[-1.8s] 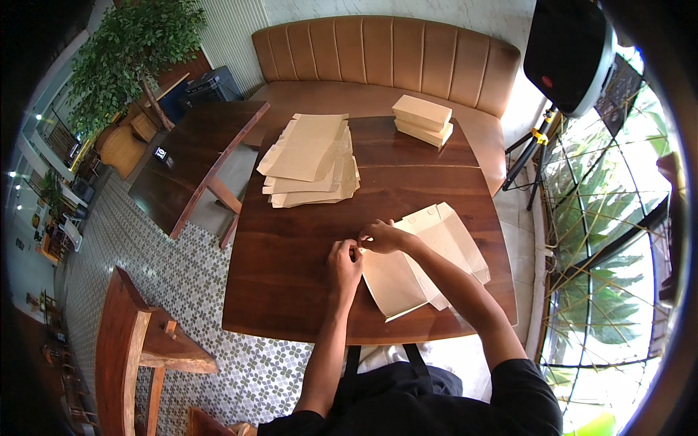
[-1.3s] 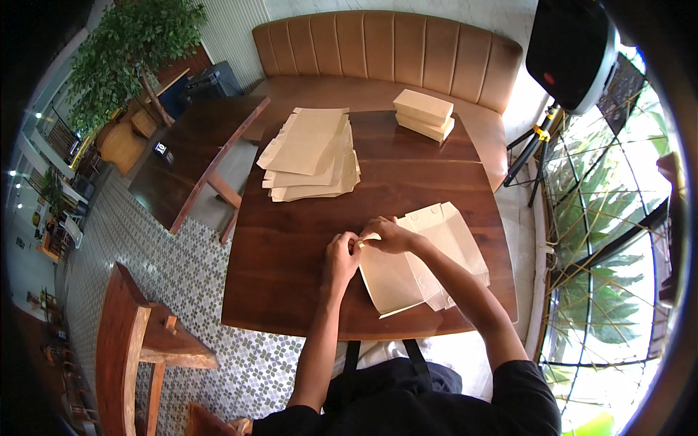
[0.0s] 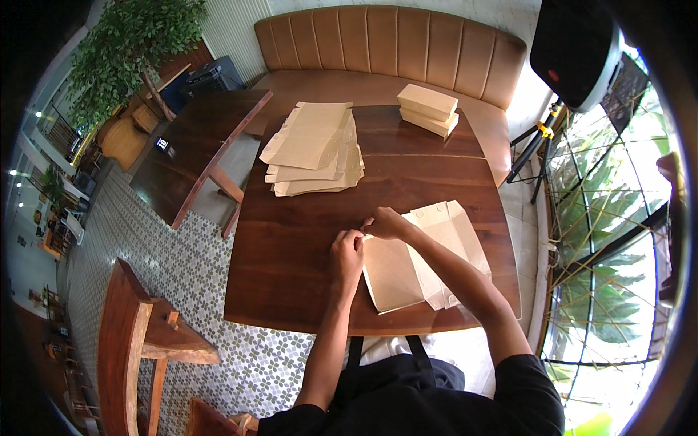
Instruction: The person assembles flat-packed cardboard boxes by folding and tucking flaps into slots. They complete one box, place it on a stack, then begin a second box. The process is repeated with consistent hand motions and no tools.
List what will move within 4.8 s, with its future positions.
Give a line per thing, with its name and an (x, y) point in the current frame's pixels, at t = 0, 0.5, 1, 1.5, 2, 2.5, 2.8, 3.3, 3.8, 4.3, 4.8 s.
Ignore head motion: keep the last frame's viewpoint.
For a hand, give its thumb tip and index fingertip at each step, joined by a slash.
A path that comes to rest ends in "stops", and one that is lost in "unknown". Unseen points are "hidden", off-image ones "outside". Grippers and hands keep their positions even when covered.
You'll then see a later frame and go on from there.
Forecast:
kraft cardboard clamshell box: (425, 257) (426, 260) (426, 262) (425, 262) (430, 256) (408, 228) (412, 226) (403, 227) stops
left hand: (360, 237)/(360, 234) (362, 239)/(363, 235) (362, 239)/(362, 236) (362, 238)/(360, 231) (363, 241)/(360, 239) (362, 264)/(355, 265) (362, 266)/(358, 264) (360, 260)/(356, 259) (356, 265)/(353, 259) (359, 271)/(357, 262) (360, 273)/(357, 262)
right hand: (363, 229)/(365, 230) (365, 228)/(371, 229) (368, 240)/(367, 238) (368, 240)/(365, 235) (375, 253)/(376, 251) (365, 266)/(368, 264) (366, 268)/(371, 267) (367, 267)/(369, 266) (363, 265)/(366, 265) stops

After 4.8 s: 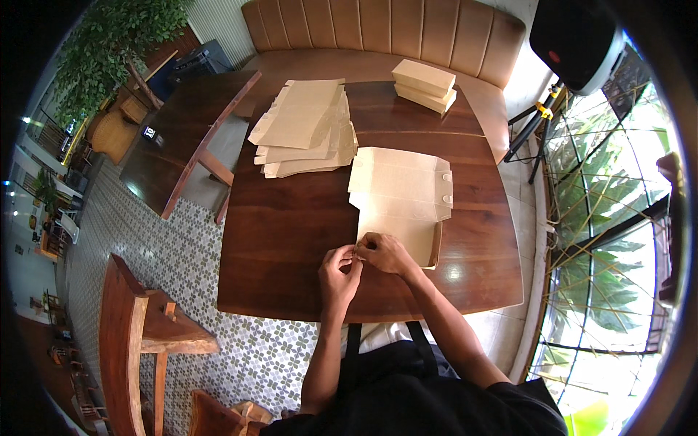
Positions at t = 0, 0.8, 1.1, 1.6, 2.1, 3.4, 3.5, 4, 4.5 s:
kraft cardboard clamshell box: (400, 204) (398, 204) (400, 204) (397, 203) (396, 201) (374, 231) (374, 231) (393, 194) (395, 202)
left hand: (357, 256)/(353, 245) (355, 248)/(352, 246) (349, 248)/(351, 246) (361, 252)/(355, 245) (354, 243)/(351, 243) (323, 234)/(318, 229) (321, 232)/(311, 223) (340, 177)/(329, 154) (325, 215)/(329, 195)
right hand: (356, 249)/(362, 248) (362, 249)/(364, 246) (362, 248)/(365, 245) (365, 249)/(365, 244) (376, 233)/(375, 231) (426, 217)/(429, 212) (425, 216)/(428, 211) (422, 234)/(420, 230) (433, 233)/(432, 226)

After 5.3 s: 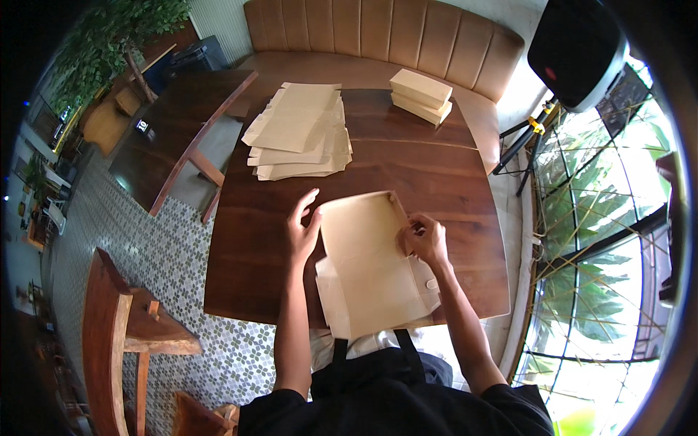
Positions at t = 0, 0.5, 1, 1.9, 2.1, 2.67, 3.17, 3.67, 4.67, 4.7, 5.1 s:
kraft cardboard clamshell box: (373, 264) (381, 230) (379, 234) (375, 232) (376, 232) (365, 230) stops
left hand: (320, 210)/(316, 194) (346, 270)/(339, 245) (337, 294)/(330, 272) (413, 273)/(409, 266) (414, 264)/(406, 262) (408, 263)/(400, 264) (405, 256)/(400, 246) (408, 274)/(403, 256) (412, 272)/(407, 255) (412, 272)/(408, 255) (411, 265)/(404, 254)
right hand: (407, 227)/(410, 222) (425, 215)/(430, 205) (450, 258)/(451, 247) (431, 259)/(430, 256) (431, 256)/(427, 254) (420, 263)/(420, 260) (417, 260)/(416, 254) (412, 263)/(415, 255) (416, 259)/(421, 258) stops

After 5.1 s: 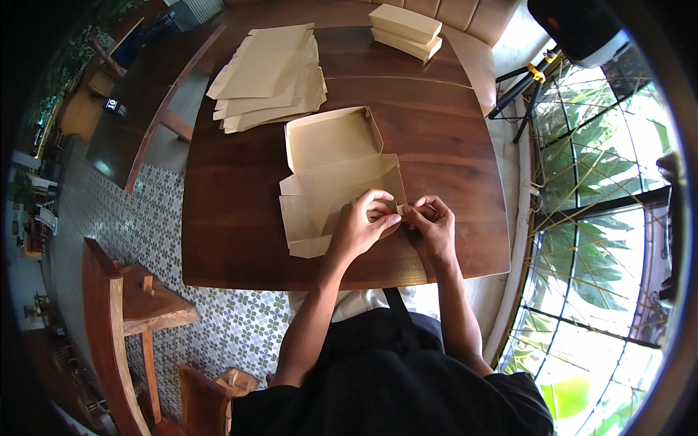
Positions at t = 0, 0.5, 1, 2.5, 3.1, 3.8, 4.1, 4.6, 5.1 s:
left hand: (399, 215)/(391, 203) (395, 211)/(388, 210) (399, 212)/(395, 213) (385, 213)/(382, 206) (391, 207)/(386, 208) (391, 202)/(393, 202) (299, 215)/(291, 209) (301, 220)/(305, 223) (298, 220)/(295, 209)
right hand: (407, 209)/(415, 205) (406, 209)/(415, 205) (408, 203)/(418, 206) (393, 211)/(404, 214) (401, 209)/(403, 206) (404, 206)/(410, 204) (410, 205)/(415, 202) (416, 205)/(418, 194) (318, 238)/(318, 229)

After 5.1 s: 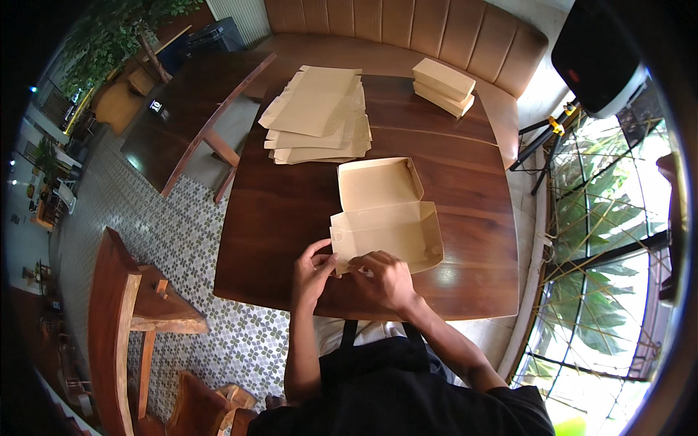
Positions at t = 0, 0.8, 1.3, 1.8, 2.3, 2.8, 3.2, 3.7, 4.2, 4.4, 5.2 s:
left hand: (337, 253)/(334, 244) (339, 253)/(330, 247) (343, 253)/(333, 250) (342, 254)/(332, 251) (346, 253)/(342, 250) (346, 253)/(341, 244) (414, 244)/(400, 226) (430, 244)/(421, 233) (424, 236)/(418, 232) (428, 240)/(420, 237) (419, 257)/(413, 249)
right hand: (354, 271)/(354, 264) (352, 263)/(357, 256) (354, 263)/(358, 254) (356, 259)/(357, 260) (357, 258)/(361, 258) (426, 227)/(426, 219) (435, 208)/(435, 210) (436, 219)/(434, 219) (429, 235)/(429, 228) (429, 234)/(430, 227) (430, 232)/(430, 242)

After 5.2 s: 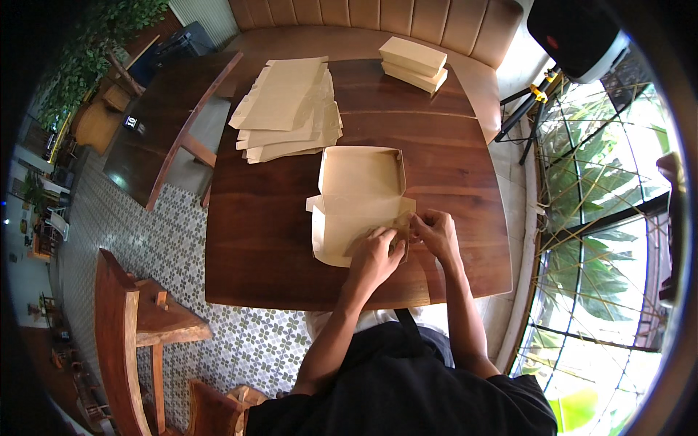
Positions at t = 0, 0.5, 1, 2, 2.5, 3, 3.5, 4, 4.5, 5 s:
kraft cardboard clamshell box: (360, 206) (362, 204) (358, 208) (353, 212) (355, 213) (355, 215) (356, 212) (356, 215) (367, 215) (370, 217)
left hand: (402, 241)/(395, 233) (420, 198)/(416, 197) (399, 216)/(395, 209) (400, 224)/(396, 218) (397, 216)/(397, 217) (399, 220)/(399, 217) (402, 219)/(400, 221) (401, 226)/(400, 222) (308, 232)/(308, 231) (320, 237)/(320, 236)
right hand: (412, 214)/(413, 224) (413, 218)/(414, 222) (413, 217)/(410, 221) (407, 218)/(405, 222) (408, 219)/(405, 223) (407, 220)/(405, 224) (411, 217)/(406, 222) (407, 224)/(408, 216) (357, 238)/(366, 230) (340, 236)/(346, 233)

